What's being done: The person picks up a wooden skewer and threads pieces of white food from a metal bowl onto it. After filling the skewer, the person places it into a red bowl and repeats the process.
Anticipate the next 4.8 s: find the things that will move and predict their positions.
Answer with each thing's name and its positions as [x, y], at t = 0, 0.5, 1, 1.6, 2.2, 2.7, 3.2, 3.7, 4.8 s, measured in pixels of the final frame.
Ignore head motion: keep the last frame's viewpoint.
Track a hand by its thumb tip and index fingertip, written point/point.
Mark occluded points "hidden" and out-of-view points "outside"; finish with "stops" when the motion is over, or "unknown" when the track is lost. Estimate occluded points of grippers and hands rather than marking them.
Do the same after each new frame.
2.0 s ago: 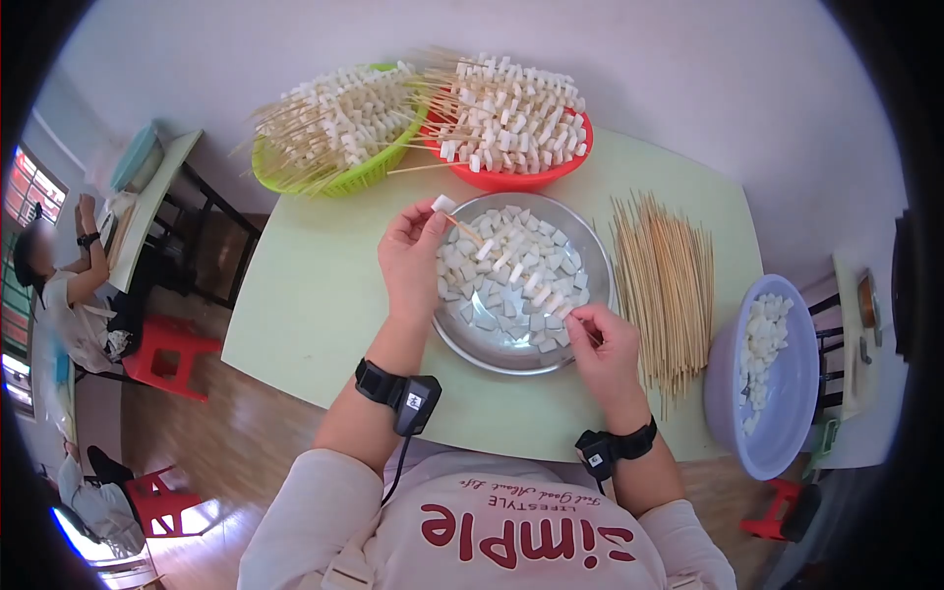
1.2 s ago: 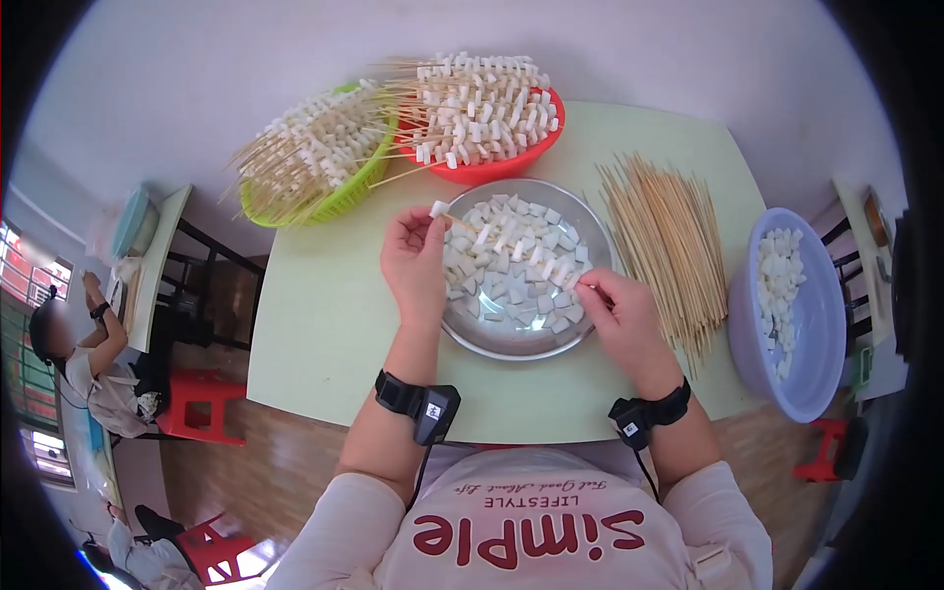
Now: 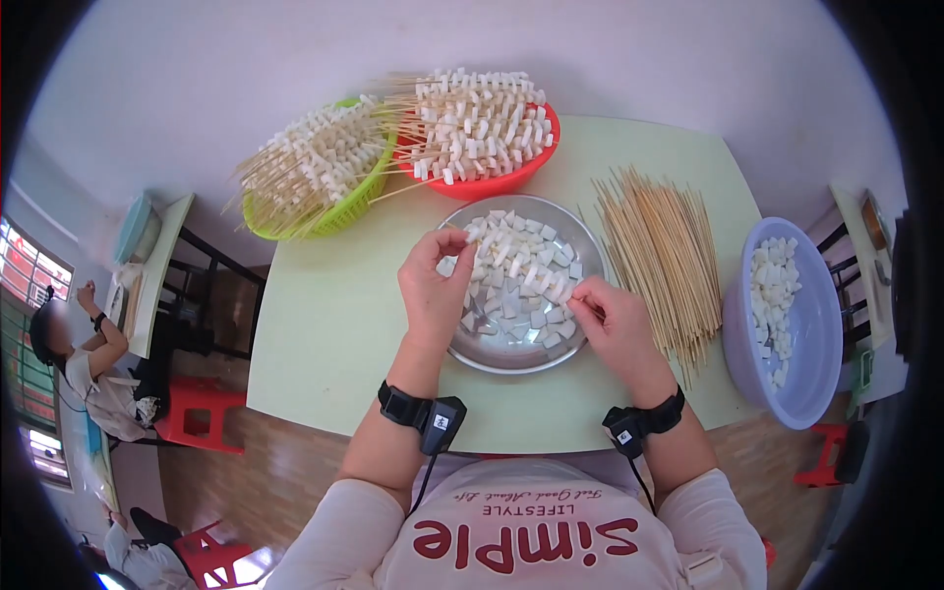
wooden skewer with white food pieces: [522, 267] [574, 225] [594, 209] [317, 127] hidden hidden hidden hidden hidden
white food piece: [474, 233] [533, 158] [588, 114] hidden hidden hidden hidden hidden hidden
left hand: [469, 249]/[460, 237] [501, 261]/[490, 245] [595, 322]/[596, 306] [253, 160]/[259, 159] [430, 229]/[427, 187] [497, 298]/[502, 272] [484, 271]/[480, 256] [447, 241]/[444, 230] [458, 242]/[454, 234]
right hand: [573, 304]/[577, 300] [597, 288]/[595, 282] [613, 297]/[602, 270] [618, 287]/[607, 255] [661, 245]/[677, 223] [663, 265]/[662, 255] [663, 249]/[667, 237] [532, 318]/[520, 290] [528, 320]/[517, 295]

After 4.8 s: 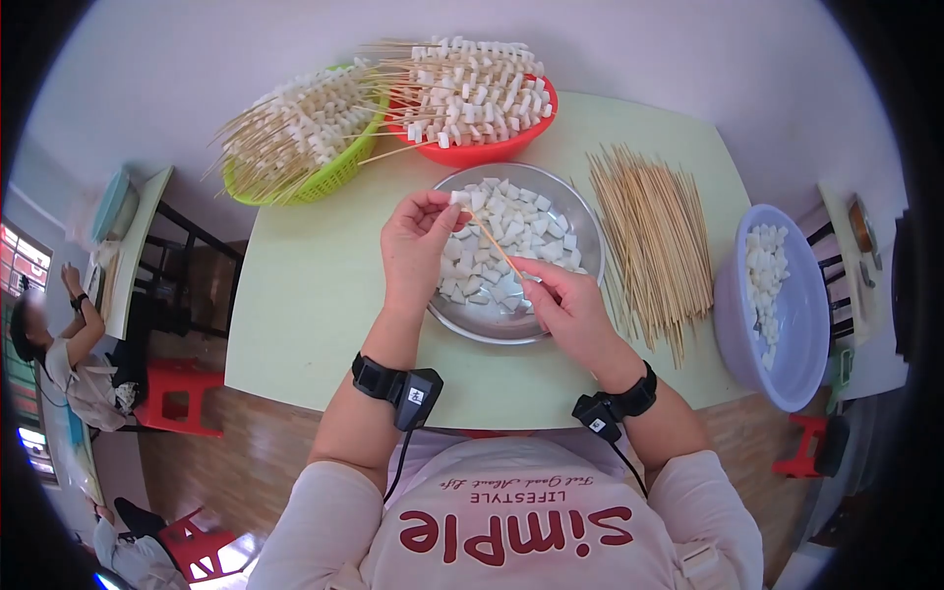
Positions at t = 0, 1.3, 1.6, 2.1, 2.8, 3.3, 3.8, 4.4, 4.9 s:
wooden skewer: [501, 254] [500, 248] [492, 243] hidden hidden [305, 228] [528, 194] [635, 191] [554, 187]
white food piece: [459, 198] [447, 195] [454, 201] hidden hidden hidden hidden [637, 194] [580, 227]
left hand: [454, 206]/[450, 198] [455, 209]/[452, 192] [446, 208]/[444, 191] [494, 232]/[485, 219] [277, 294]/[272, 289] [336, 293]/[337, 284] [542, 304]/[560, 289] [445, 246]/[446, 236] [455, 192]/[452, 185]
right hand: [526, 289]/[514, 262] [535, 288]/[526, 267] [535, 286]/[529, 287] [561, 259]/[550, 263] [353, 297]/[350, 299] [396, 243]/[384, 262] [554, 289]/[539, 279] [631, 214]/[629, 203] [590, 246]/[580, 218]

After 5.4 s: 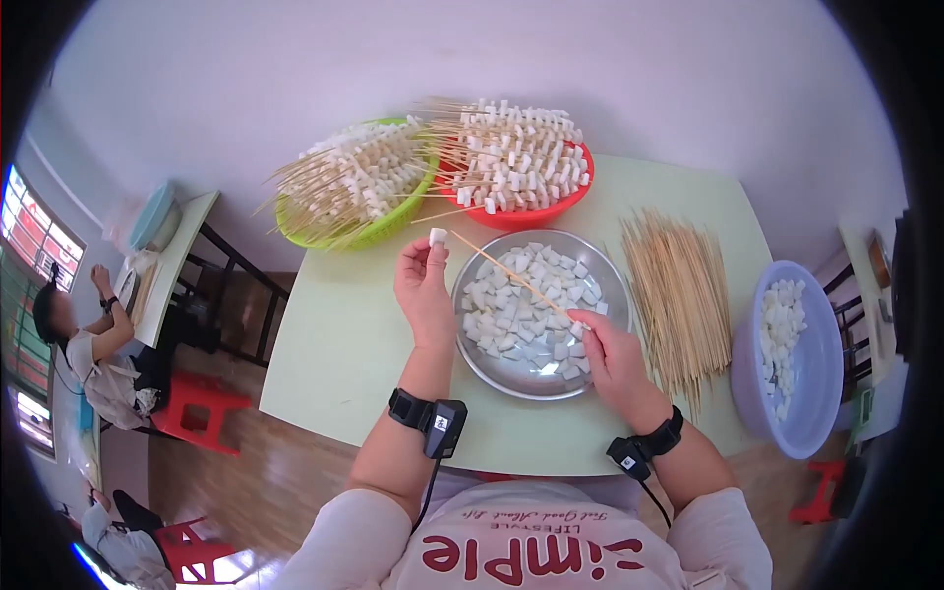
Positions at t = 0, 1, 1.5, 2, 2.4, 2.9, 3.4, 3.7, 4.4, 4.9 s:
wooden skewer: [524, 285] [522, 290] [537, 299] [530, 279] [533, 288] [568, 275] [629, 227] [581, 253] [528, 288] [525, 287]
white food piece: [577, 327] [574, 330] [576, 329] [575, 316] [588, 314] [605, 311] [643, 287] [607, 296] [578, 324] [578, 326]
white food piece: [438, 236] [446, 239] [477, 247] [540, 288] [566, 312] [597, 303] [640, 270] [601, 283] [567, 316] [567, 317]
left hand: [441, 245]/[436, 241] [444, 247]/[441, 244] [470, 256]/[465, 249] [537, 301]/[533, 289] [551, 317]/[551, 305] [541, 295]/[538, 281] [532, 281]/[534, 266] [529, 285]/[527, 277] [444, 246]/[448, 245] [443, 245]/[446, 242]
right hand: [586, 336]/[574, 317] [586, 337]/[572, 316] [583, 341]/[572, 322] [585, 328]/[585, 311] [587, 328]/[585, 314] [609, 318]/[607, 303] [644, 301]/[643, 275] [618, 311]/[614, 279] [592, 332]/[578, 306] [590, 333]/[577, 309]

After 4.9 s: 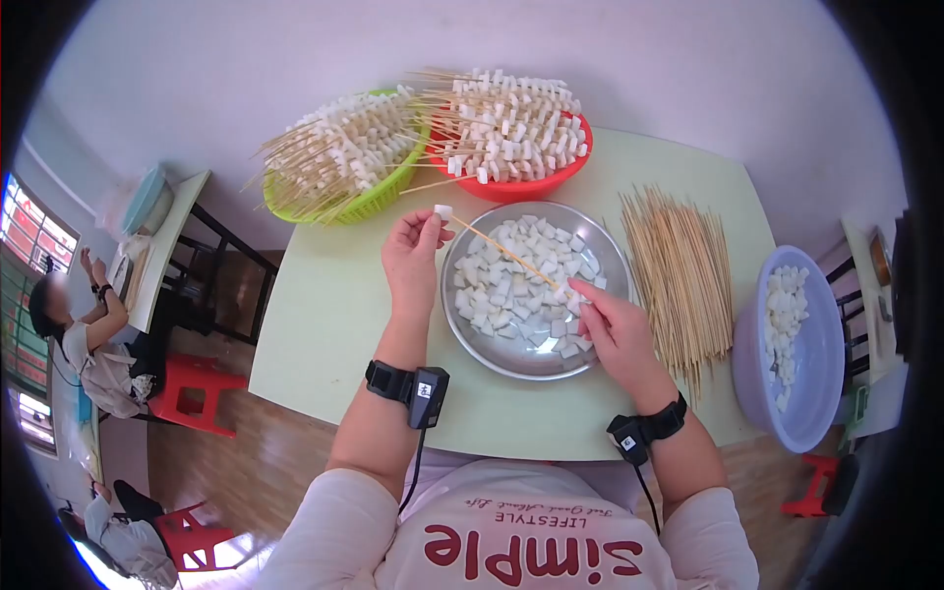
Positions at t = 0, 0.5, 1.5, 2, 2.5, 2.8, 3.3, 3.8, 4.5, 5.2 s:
wooden skewer: [519, 261] [520, 263] [518, 243] [508, 232] [523, 241] [519, 237] [681, 211] [671, 216] [626, 205] [489, 259]
white food piece: [575, 302] [575, 304] [565, 294] [560, 281] [559, 288] [566, 283] [667, 242] [646, 244] [622, 254] [541, 299]
white food piece: [563, 294] [563, 294] [553, 282] [547, 269] [548, 273] [555, 271] [673, 229] [658, 232] [624, 240] [529, 291]
white food piece: [443, 212] [442, 213] [524, 247] [522, 242] [537, 255] [543, 259] [678, 217] [668, 224] [627, 225] [519, 283]
white food piece: hidden hidden hidden hidden hidden hidden hidden hidden [580, 231] [416, 202]
left hand: [433, 216]/[436, 213] [437, 219]/[435, 214] [516, 255]/[510, 245] [514, 254]/[506, 246] [528, 264]/[524, 255] [531, 269]/[528, 260] [538, 259]/[537, 241] [574, 246]/[582, 236] [571, 244]/[568, 234] [414, 208]/[410, 204]
right hand: [588, 311]/[574, 285] [588, 311]/[575, 285] [575, 302]/[565, 292] [566, 294]/[558, 285] [569, 294]/[558, 291] [573, 290]/[570, 280] [662, 251]/[655, 232] [646, 250]/[643, 236] [615, 260]/[622, 228] [547, 317]/[535, 277]

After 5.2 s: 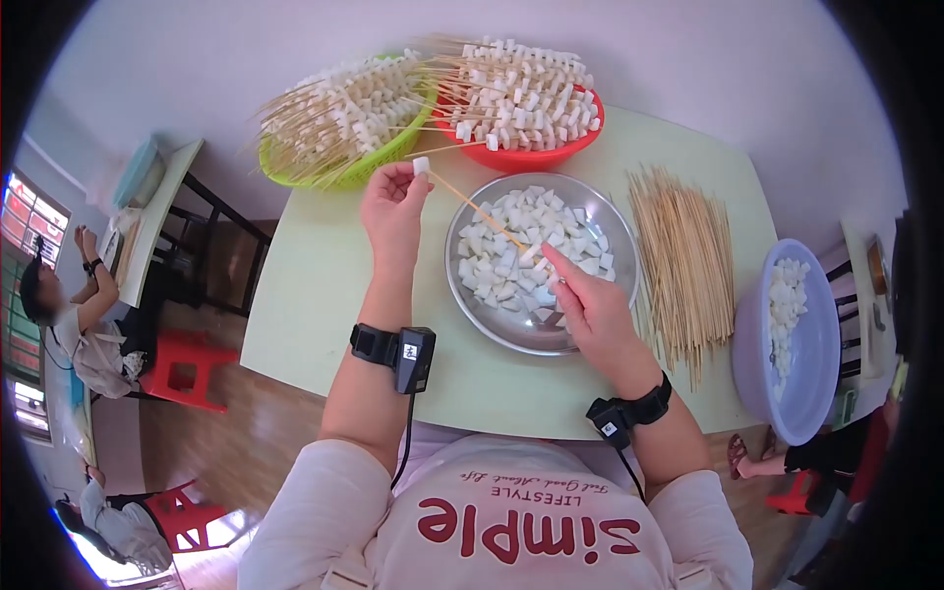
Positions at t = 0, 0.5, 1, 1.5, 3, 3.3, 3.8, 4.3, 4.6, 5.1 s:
wooden skewer: [499, 227] [502, 230] [506, 231] [518, 234] [667, 179] [675, 198] [684, 195] [679, 193] [677, 192] [546, 215]
white food piece: [552, 271] [552, 273] [553, 273] [564, 271] [666, 220] [664, 220] [672, 217] [671, 215] [668, 223] [586, 262]
white food piece: [540, 263] [542, 263] [543, 263] [552, 263] [666, 204] [669, 211] [678, 206] [676, 202] [673, 207] [579, 251]
white food piece: [529, 254] [530, 254] [534, 252] [542, 253] [668, 190] [675, 199] [683, 195] [680, 190] [678, 194] [571, 234]
white food piece: [422, 167] [424, 167] [425, 171] [442, 179] [667, 175] [680, 188] [690, 183] [685, 178] [683, 179] [557, 221]
left hand: [420, 173]/[416, 168] [425, 174]/[417, 168] [429, 179]/[420, 171] [442, 186]/[435, 176] [536, 226]/[535, 206] [558, 210]/[567, 198] [586, 218]/[592, 211] [581, 240]/[584, 230] [579, 259]/[582, 247] [484, 186]/[482, 178]
right hand: [557, 290]/[547, 248] [560, 289]/[548, 248] [561, 288]/[552, 247] [573, 282]/[566, 267] [668, 227]/[662, 203] [662, 232]/[656, 204] [669, 231]/[664, 204] [670, 229]/[663, 205] [668, 229]/[663, 203] [591, 271]/[581, 240]

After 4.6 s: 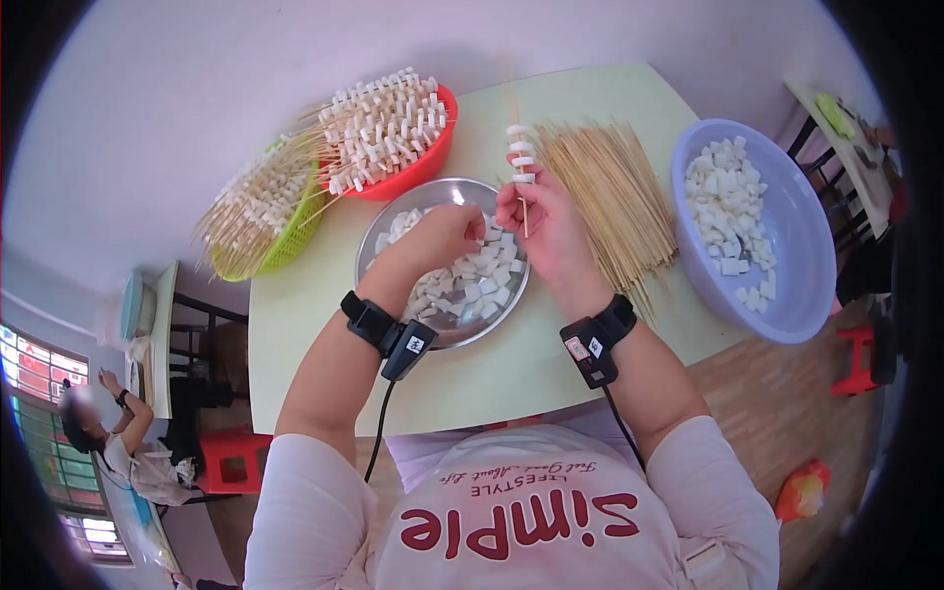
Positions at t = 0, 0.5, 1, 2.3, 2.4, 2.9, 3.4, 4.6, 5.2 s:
wooden skewer: [519, 145] [407, 228] [375, 253] [394, 249] [397, 233] [387, 227] [508, 138] [423, 205] [425, 193]
white food piece: [524, 178] [459, 252] [430, 273] [446, 270] [452, 259] [489, 213] [524, 170] [469, 238] [473, 235]
white food piece: [522, 161] [448, 245] [420, 271] [435, 266] [441, 256] [480, 206] [518, 158] [459, 231] [463, 225]
white food piece: [521, 146] [434, 234] [410, 268] [423, 258] [429, 249] [472, 197] [515, 148] [448, 221] [452, 213]
white food piece: [519, 130] [418, 229] [396, 263] [409, 253] [414, 242] [461, 190] [510, 139] [434, 211] [438, 201]
white food piece: hidden [359, 220] [314, 226] [353, 224] [387, 228] [402, 230] [503, 129] [420, 203] [423, 192]
white food piece: hidden hidden hidden hidden hidden hidden [486, 228] [381, 235] [443, 255]
left hand: [473, 247]/[474, 235] [358, 225]/[356, 220] [312, 233]/[310, 231] [353, 235]/[347, 231] [380, 238]/[372, 233] [395, 239]/[390, 227] [484, 239]/[483, 226] [378, 240]/[371, 218] [439, 267]/[434, 247]
right hand: [525, 184]/[511, 163] [466, 258]/[447, 234] [437, 281]/[412, 249] [443, 274]/[432, 253] [445, 267]/[436, 243] [447, 263]/[433, 227] [532, 173]/[523, 160] [459, 251]/[458, 224] [449, 247]/[449, 240]

